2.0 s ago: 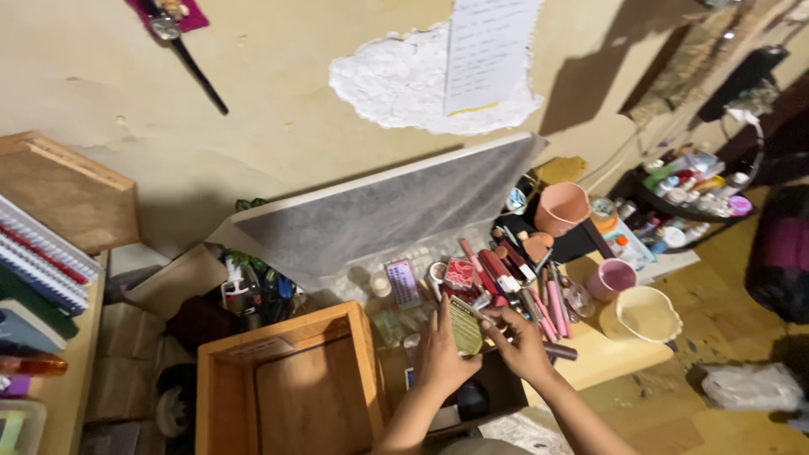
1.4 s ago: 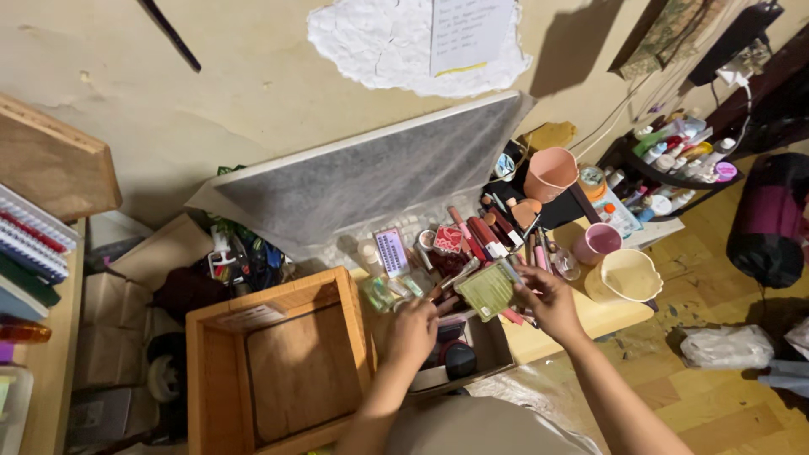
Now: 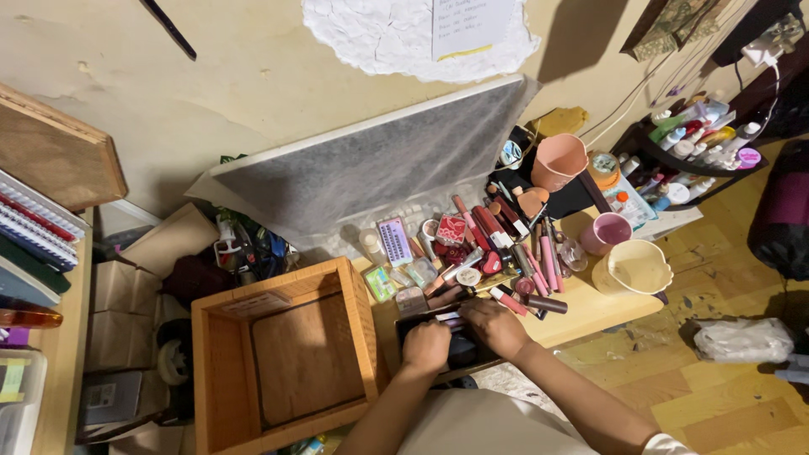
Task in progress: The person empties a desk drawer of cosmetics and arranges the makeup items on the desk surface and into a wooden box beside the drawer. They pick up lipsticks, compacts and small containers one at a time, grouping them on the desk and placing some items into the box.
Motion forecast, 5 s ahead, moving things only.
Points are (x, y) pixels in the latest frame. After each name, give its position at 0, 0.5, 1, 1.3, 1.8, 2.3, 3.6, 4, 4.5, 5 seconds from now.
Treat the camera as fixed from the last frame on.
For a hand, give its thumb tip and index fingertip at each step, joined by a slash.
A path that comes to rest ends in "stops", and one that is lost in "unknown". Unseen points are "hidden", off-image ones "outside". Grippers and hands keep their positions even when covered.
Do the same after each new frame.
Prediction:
olive green makeup palette: (450, 321) (453, 312) (454, 308) (456, 309) (461, 305) (459, 308) (449, 316) stops
purple and pink eyelash box: (394, 241) (394, 241) (394, 241) (394, 241) (394, 241) (394, 241) (394, 241) (394, 241) (392, 238) (430, 253)
left hand: (440, 333)/(439, 335) (440, 316)/(439, 310) (442, 323)/(439, 326) (445, 321)/(440, 323) (445, 323)/(441, 315) (442, 326)/(437, 316) (404, 279)/(401, 263) (407, 281)/(404, 272) (402, 271)/(394, 260) (414, 263)/(408, 254)
right hand: (472, 323)/(460, 310) (471, 323)/(456, 309) (471, 324)/(462, 313) (473, 319)/(471, 310) (466, 312)/(473, 316) (470, 334)/(466, 323) (522, 283)/(514, 269) (463, 267)/(465, 258) (393, 251)/(410, 224) (452, 260)/(434, 248)

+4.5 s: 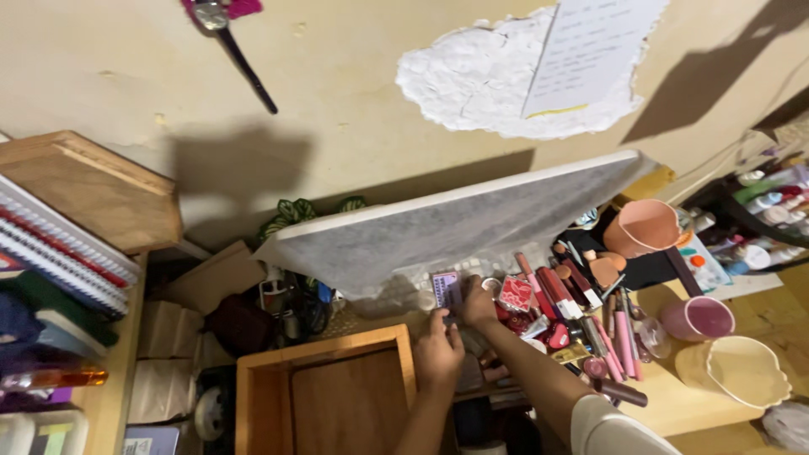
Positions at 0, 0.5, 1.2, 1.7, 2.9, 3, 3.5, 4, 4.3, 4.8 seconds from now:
purple and pink eyelash box: (446, 291) (493, 319) (571, 401) (561, 399) hidden hidden (591, 382) (471, 387) (397, 386) (382, 368)
left hand: (453, 325)/(444, 310) (467, 318)/(458, 305) outside/(534, 367) outside/(531, 364) outside/(539, 365) outside/(538, 367) (555, 430)/(527, 353) (451, 364)/(438, 346) (396, 373)/(381, 351) (342, 334)/(352, 330)
right hand: (442, 299)/(462, 271) (509, 320)/(492, 306) (575, 392)/(580, 384) (561, 392)/(553, 374) (553, 394)/(568, 390) (552, 396)/(570, 385) (597, 362)/(600, 360) (478, 380)/(474, 367) (417, 375)/(416, 359) (380, 340)/(385, 338)

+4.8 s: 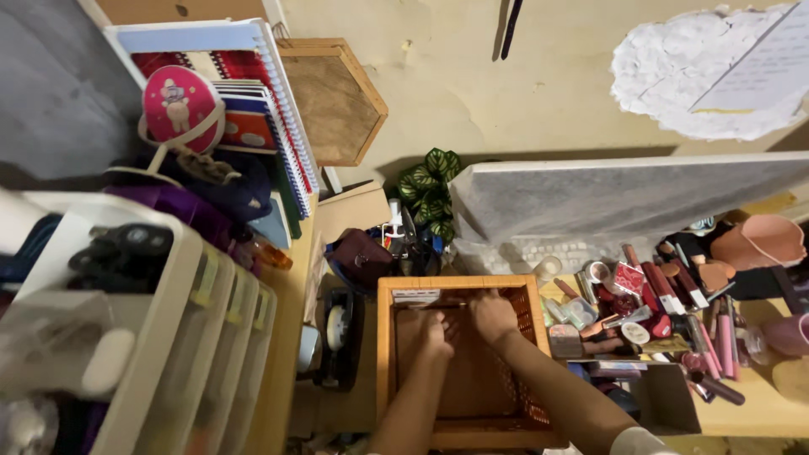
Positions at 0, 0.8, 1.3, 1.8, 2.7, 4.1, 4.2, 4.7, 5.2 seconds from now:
purple and pink eyelash box: (497, 319) (471, 299) (473, 299) (470, 300) (480, 300) (482, 318) (485, 328) (494, 345) (501, 345)
left hand: (439, 289)/(447, 288) (458, 284)/(457, 282) (460, 285)/(457, 282) (460, 287)/(454, 286) (472, 284)/(460, 283) (484, 319)/(483, 304) (484, 314)/(483, 302) (481, 340)/(480, 323) (494, 301)/(487, 303)
right hand: (471, 303)/(472, 304) (484, 287)/(491, 287) (482, 296)/(494, 283) (485, 291)/(482, 291) (493, 289)/(483, 292) (478, 327)/(490, 312) (482, 326)/(489, 318) (495, 337)/(502, 322) (569, 367)/(571, 347)

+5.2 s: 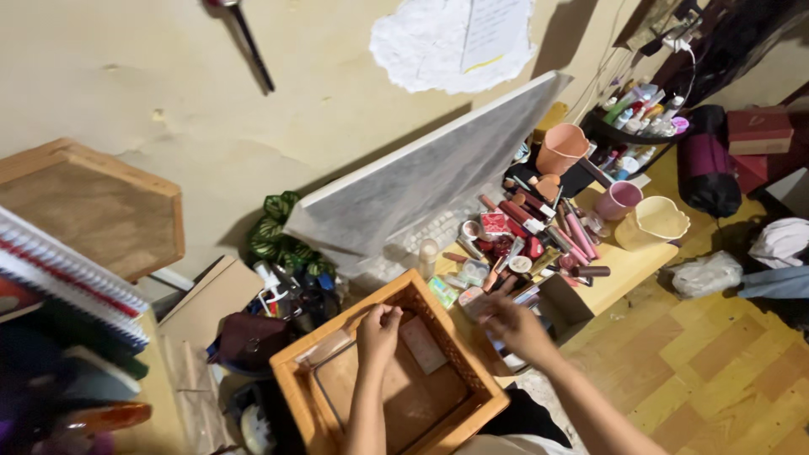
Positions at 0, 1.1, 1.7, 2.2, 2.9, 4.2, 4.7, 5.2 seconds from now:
olive green makeup palette: (517, 299) (517, 299) (517, 299) (511, 297) (505, 300) (503, 314) hidden hidden
red patterned square compact: (494, 224) (481, 228) (531, 294) (510, 309) (507, 309) hidden hidden hidden
small clear jar of pinkish makeup: hidden hidden (480, 232) (480, 232) (480, 232) (480, 231) (548, 251) (551, 295)
left hand: (400, 302)/(396, 306) (452, 291)/(450, 285) (486, 306)/(472, 279) (498, 322)/(498, 304) (501, 328)/(493, 305) (465, 296)/(457, 292) (510, 354)/(504, 296) (505, 334)/(497, 295)
right hand: (485, 321)/(479, 303) (472, 251)/(468, 196) (534, 293)/(527, 290) (522, 327)/(508, 321) (515, 323)/(511, 318) (471, 242)/(463, 222) (549, 263)/(541, 251) (540, 304)/(537, 295)

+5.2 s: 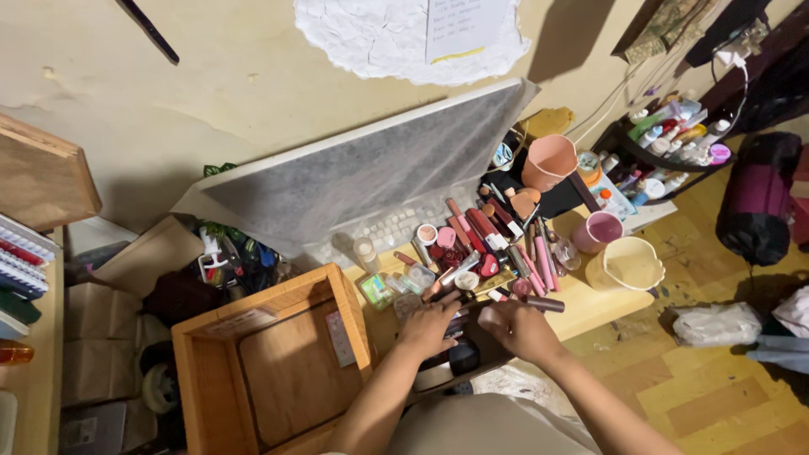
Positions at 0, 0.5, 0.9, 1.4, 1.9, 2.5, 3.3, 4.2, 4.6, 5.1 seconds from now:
small clear jar of pinkish makeup: (498, 320) (482, 316) (486, 312) (484, 310) (493, 316) hidden hidden hidden hidden hidden
right hand: (488, 325)/(489, 315) (492, 321)/(493, 319) (490, 325)/(488, 319) (491, 334)/(485, 330) (504, 326)/(499, 301) (488, 317)/(487, 312) (486, 310)/(480, 310) (471, 337)/(464, 311) (463, 345)/(456, 318) (514, 294)/(501, 281)

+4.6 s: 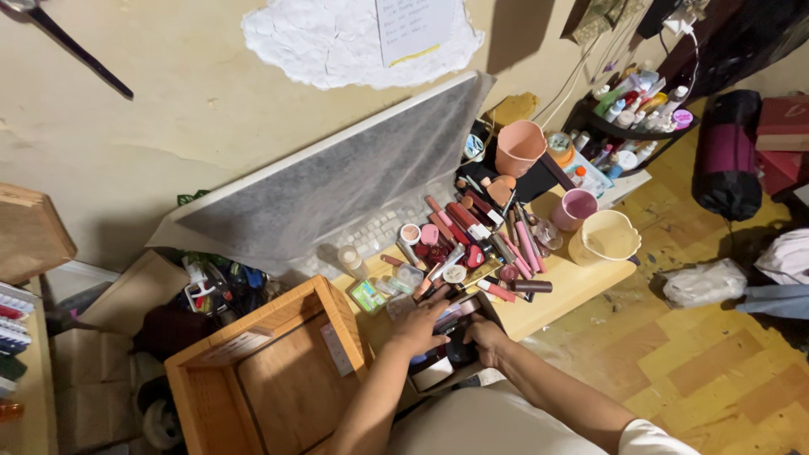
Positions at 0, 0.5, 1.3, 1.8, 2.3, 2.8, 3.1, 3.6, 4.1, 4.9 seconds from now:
round white pot of peach makeup: (410, 234) (410, 234) (410, 234) (406, 232) (500, 247) (490, 274) (483, 291) (472, 320) stops
right hand: (460, 337)/(450, 311) (501, 281)/(487, 270) (429, 249)/(425, 236) (408, 242)/(402, 226) (504, 255)/(498, 241) (482, 333)/(477, 311) (477, 315)/(480, 303) (466, 309)/(463, 300) (478, 331)/(460, 312) (466, 295)/(464, 302)

